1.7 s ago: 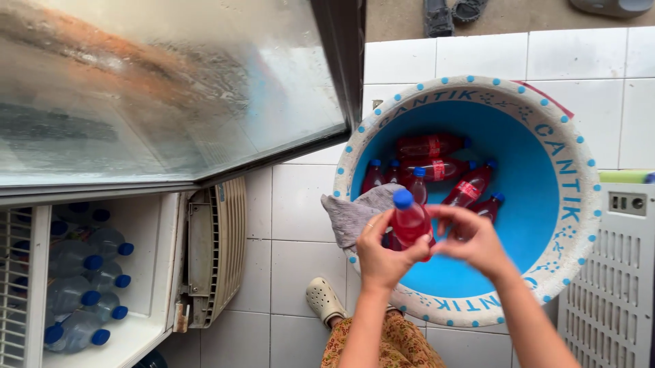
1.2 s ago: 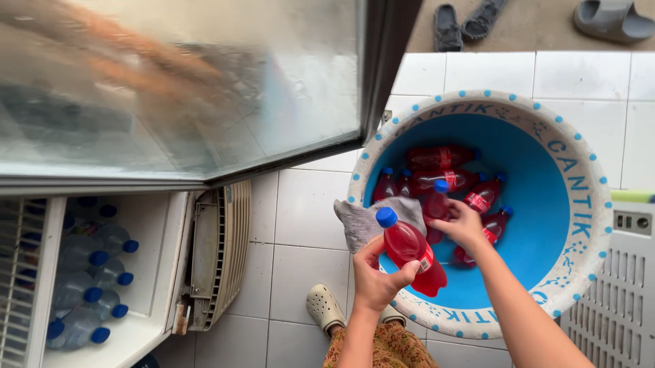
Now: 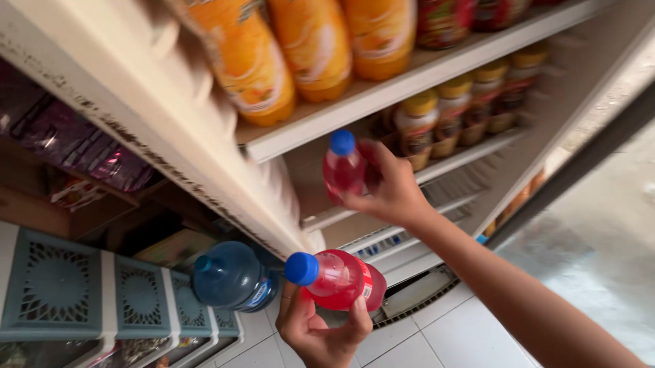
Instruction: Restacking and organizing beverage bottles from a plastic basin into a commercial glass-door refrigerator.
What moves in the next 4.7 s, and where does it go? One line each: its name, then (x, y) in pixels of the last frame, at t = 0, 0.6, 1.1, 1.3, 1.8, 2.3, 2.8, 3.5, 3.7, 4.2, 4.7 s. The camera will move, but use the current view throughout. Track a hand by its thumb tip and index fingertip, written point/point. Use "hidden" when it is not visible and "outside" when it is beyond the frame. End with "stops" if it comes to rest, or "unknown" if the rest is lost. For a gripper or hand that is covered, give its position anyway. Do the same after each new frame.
red Fanta bottle with blue cap: (340, 280) (324, 261) (325, 234) (330, 183) hidden hidden hidden hidden hidden hidden hidden
red Fanta bottle with blue cap: hidden hidden hidden hidden hidden hidden hidden outside outside outside (623, 350)
left hand: (366, 297)/(326, 267) (343, 275)/(303, 251) (351, 245)/(307, 226) (352, 193)/(309, 176) (330, 180)/(305, 160) (324, 187)/(312, 165) (427, 240)/(423, 218) outside outside outside (551, 325)/(555, 318)
right hand: (350, 191)/(360, 146) (322, 144)/(323, 123) (340, 147)/(335, 135) (379, 196)/(352, 166) (329, 146)/(335, 126) (331, 135)/(333, 122) (492, 270)/(497, 250) outside outside outside outside/(616, 341)

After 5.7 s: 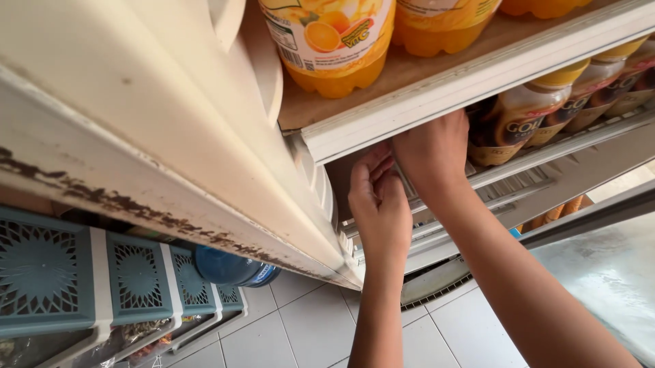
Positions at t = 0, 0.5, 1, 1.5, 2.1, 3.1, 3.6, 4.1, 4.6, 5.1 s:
red Fanta bottle with blue cap: hidden hidden hidden hidden hidden outside outside outside (461, 212) (352, 152)
left hand: (389, 176)/(390, 147) (382, 156)/(382, 132) (400, 144)/(404, 121) (402, 139)/(400, 118) (466, 198)/(445, 150) outside outside outside (458, 331)/(410, 293) (386, 282)/(360, 253)
right hand: (398, 115)/(404, 112) (395, 103)/(402, 88) (403, 109)/(403, 96) (415, 134)/(414, 122) (494, 199)/(496, 159) outside outside outside (426, 238)/(459, 169) (335, 148)/(342, 113)

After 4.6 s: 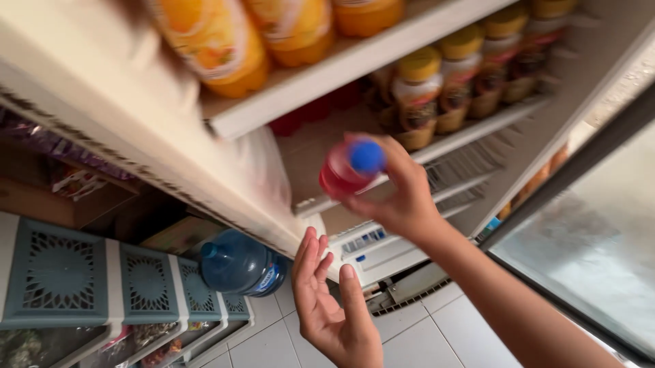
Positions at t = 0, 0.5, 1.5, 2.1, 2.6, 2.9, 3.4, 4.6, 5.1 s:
red Fanta bottle with blue cap: (349, 170) (287, 139) hidden hidden hidden (278, 129) stops
red Fanta bottle with blue cap: outside outside outside outside outside outside (341, 135) hidden hidden
left hand: (356, 267)/(316, 239) (317, 244)/(296, 222) outside outside outside outside/(631, 361) (341, 252)/(312, 215) (577, 305)/(575, 275) outside
right hand: (340, 200)/(355, 139) (280, 140)/(284, 110) outside outside outside outside/(600, 362) (340, 169)/(349, 111) outside outside

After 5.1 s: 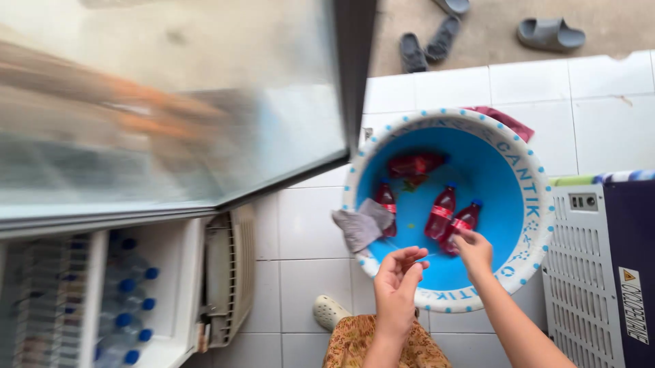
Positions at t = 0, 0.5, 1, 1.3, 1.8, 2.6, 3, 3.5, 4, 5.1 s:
red Fanta bottle with blue cap: (441, 213) (438, 207) (317, 304) outside outside outside outside outside stops
red Fanta bottle with blue cap: (461, 228) (461, 228) (461, 228) (461, 228) (461, 228) (461, 228) (461, 228) (461, 228) (461, 228) (425, 227)
left hand: (417, 267)/(416, 252) (407, 250)/(407, 241) (354, 296)/(310, 269) outside outside outside outside outside (374, 273)/(377, 246) (392, 260)/(391, 244)
right hand: (453, 234)/(460, 229) (427, 212)/(453, 200) (329, 296)/(355, 266) outside outside outside outside outside (430, 246)/(435, 233) (424, 242)/(424, 234)

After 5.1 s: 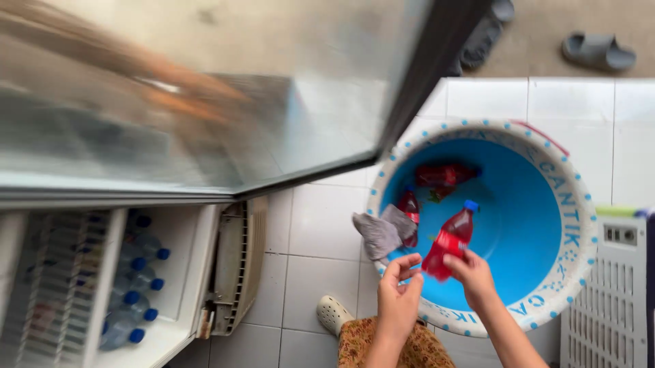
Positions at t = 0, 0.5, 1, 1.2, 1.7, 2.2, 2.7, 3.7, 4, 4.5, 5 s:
red Fanta bottle with blue cap: (449, 242) outside outside outside outside stops
red Fanta bottle with blue cap: (408, 213) (408, 213) (408, 213) (408, 213) (408, 213) (408, 213) (408, 213) (416, 278) outside outside outside
left hand: (418, 275)/(418, 257) outside outside outside outside (310, 319)/(310, 293) (395, 260)/(396, 249) (419, 329)/(396, 274) outside outside outside
right hand: (446, 257)/(446, 249) outside/(103, 349) outside outside outside (403, 257)/(402, 250) (405, 230)/(415, 221) (474, 297)/(433, 274) outside/(156, 355) outside outside

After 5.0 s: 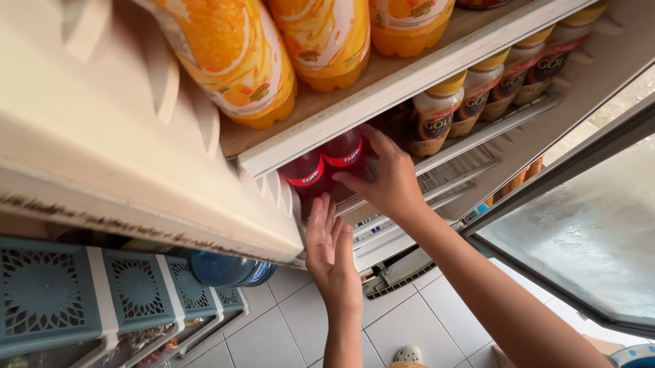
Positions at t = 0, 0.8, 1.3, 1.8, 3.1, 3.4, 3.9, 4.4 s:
red Fanta bottle with blue cap: outside outside outside outside (461, 244) (401, 153) (381, 133) (371, 128)
left hand: (345, 230)/(318, 197) outside outside outside (467, 268)/(428, 207) (376, 220)/(357, 191) (367, 198)/(358, 177) (379, 189)/(362, 163)
right hand: (337, 177)/(360, 126) outside outside outside (436, 265)/(475, 206) (381, 177)/(419, 126) (366, 155)/(406, 107) (389, 165)/(397, 145)

